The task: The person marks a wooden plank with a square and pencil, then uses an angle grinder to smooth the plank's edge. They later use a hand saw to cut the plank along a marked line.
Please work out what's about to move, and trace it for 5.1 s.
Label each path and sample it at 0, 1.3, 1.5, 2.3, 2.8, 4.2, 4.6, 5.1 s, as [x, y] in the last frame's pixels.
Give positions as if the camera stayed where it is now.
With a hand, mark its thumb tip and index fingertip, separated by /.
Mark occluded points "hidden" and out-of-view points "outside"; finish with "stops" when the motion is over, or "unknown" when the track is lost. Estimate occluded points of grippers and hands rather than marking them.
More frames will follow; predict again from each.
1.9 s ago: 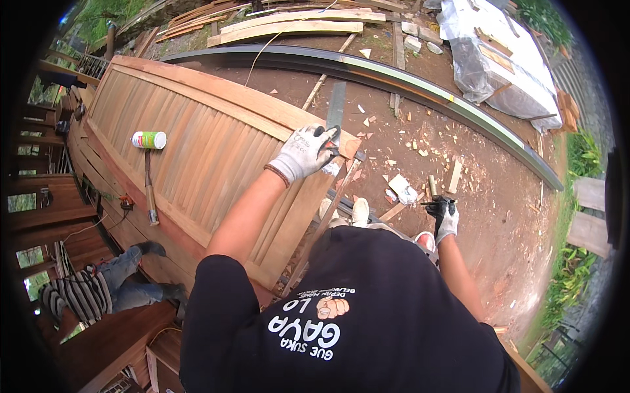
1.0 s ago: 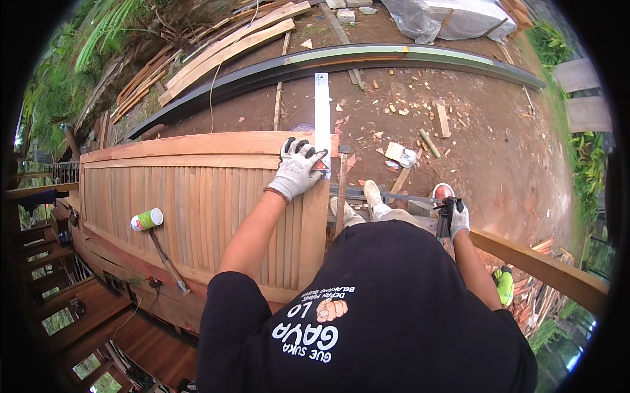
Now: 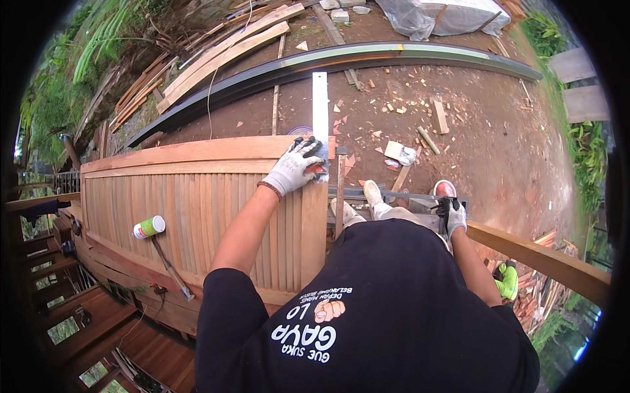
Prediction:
steel try square with orange handle: [320, 128] [323, 127] [323, 127] [323, 127] hidden [313, 159] [370, 162] [383, 163]
dark green pencil: [435, 207] [430, 201] [425, 196] [340, 138] [339, 151] [376, 146] [381, 155] [386, 139]
right hand: [446, 198]/[440, 199] [439, 192]/[433, 194] [434, 187]/[429, 188] [348, 144]/[344, 137] [345, 156]/[340, 152] [385, 171]/[376, 162] [384, 198]/[374, 168] [401, 167]/[389, 155]

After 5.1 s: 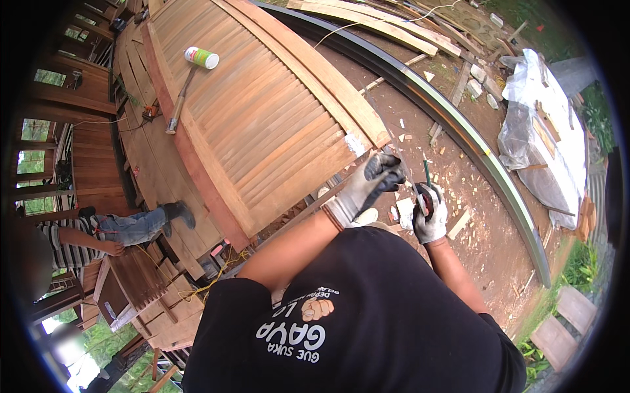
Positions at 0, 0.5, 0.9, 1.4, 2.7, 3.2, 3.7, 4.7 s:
steel try square with orange handle: [409, 185] [359, 121] [355, 117] [360, 126] stops
dark green pencil: [427, 175] hidden hidden hidden hidden hidden [400, 120] [397, 143]
left hand: [394, 175]/[399, 166] [354, 120]/[354, 120] [337, 124]/[336, 125] [348, 134]/[353, 119] [365, 128]/[343, 94] [364, 129]/[344, 95] unknown
right hand: [415, 204]/[418, 187] [421, 135]/[420, 127] [393, 110]/[391, 116] [387, 111]/[385, 115] [381, 116]/[380, 123] [381, 117]/[379, 125] [393, 125]/[391, 126] [400, 157]/[401, 147]

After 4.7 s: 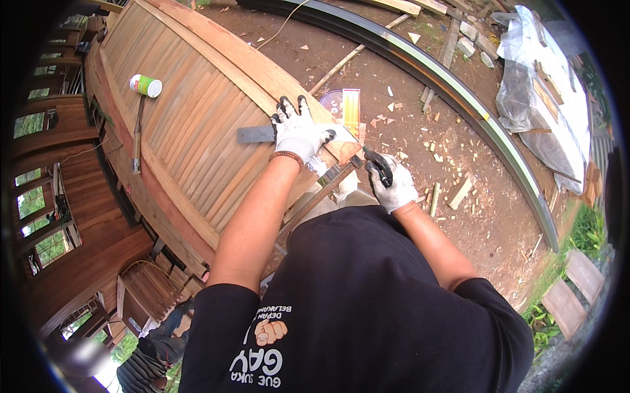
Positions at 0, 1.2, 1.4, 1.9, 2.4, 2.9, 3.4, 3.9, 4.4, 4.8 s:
dark green pencil: [367, 152] [366, 152] [365, 153] [365, 151] [355, 153] [364, 148] [355, 146] [384, 115] hidden hidden

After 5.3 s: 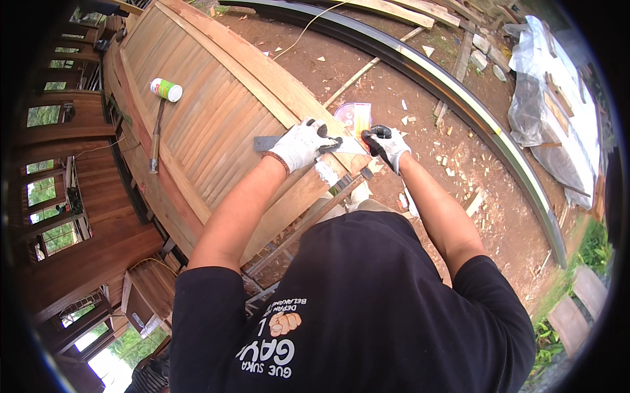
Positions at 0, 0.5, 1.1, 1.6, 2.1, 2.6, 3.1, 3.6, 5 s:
steel try square with orange handle: [335, 144] [334, 145] [333, 145] [331, 145] [330, 145] [331, 144] [329, 144] [333, 145] [294, 167]
dark green pencil: hidden hidden [372, 159] [352, 155] [347, 155] [347, 160] [343, 154] [368, 155] hidden
left hand: [320, 150]/[337, 143] [318, 149]/[338, 143] [321, 146]/[339, 146] [322, 145]/[339, 144] [321, 149]/[339, 144] [322, 146]/[340, 144] [322, 142]/[340, 146] [320, 144]/[338, 145] [300, 268]/[294, 260]
right hand: [362, 135]/[365, 141] [380, 135]/[379, 132] [379, 171]/[374, 161] [365, 168]/[359, 157] [359, 168]/[355, 159] [357, 170]/[353, 162] [356, 166]/[351, 157] [377, 169]/[374, 161] [356, 139]/[355, 145]

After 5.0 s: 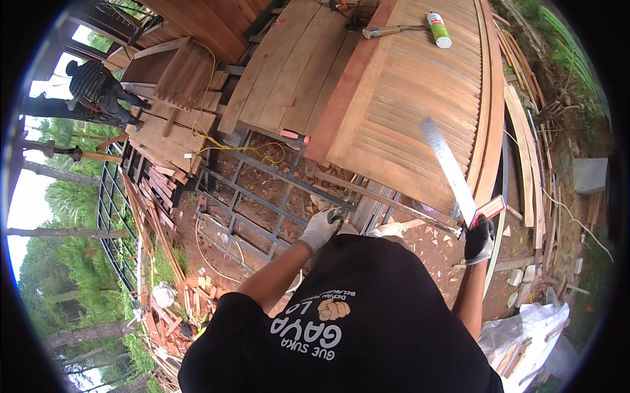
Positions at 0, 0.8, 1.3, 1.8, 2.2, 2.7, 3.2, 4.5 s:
steel try square with orange handle: [456, 181] [392, 159] [426, 133] [423, 130] [414, 118] stops
dark green pencil: hidden hidden hidden hidden hidden [360, 118] [322, 104] [193, 13]
left hand: [341, 220]/[342, 210] [294, 172]/[305, 175] [329, 159]/[317, 155] [328, 163]/[315, 156] [301, 204]/[301, 203] [291, 260]/[291, 260] [293, 300]/[296, 303] [234, 130]/[233, 134]
right hand: [481, 217]/[477, 218] [429, 177]/[430, 174] [462, 151]/[462, 151] [455, 149]/[467, 145] [423, 145]/[420, 129] [371, 128]/[362, 120] [332, 113]/[327, 102] [212, 14]/[222, 2]

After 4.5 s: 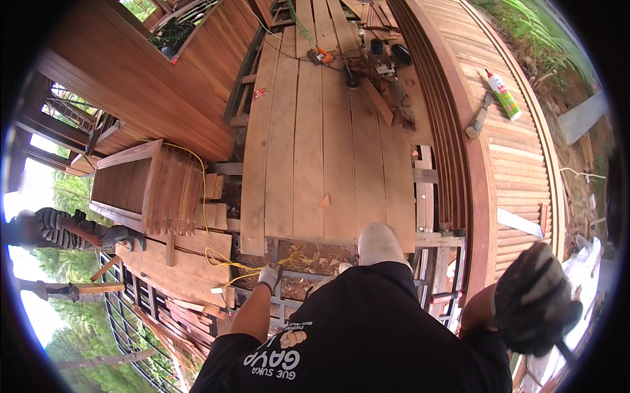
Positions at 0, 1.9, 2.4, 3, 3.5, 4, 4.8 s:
dark angle grinder: [349, 76] [349, 76] [343, 73] [344, 89] [329, 68] [315, 60] [369, 62]
left hand: [283, 267]/[280, 270] [269, 64]/[271, 68] [327, 49]/[332, 51] [316, 43]/[325, 45] [302, 46]/[307, 49] [300, 36]/[311, 44] [343, 47]/[349, 49]

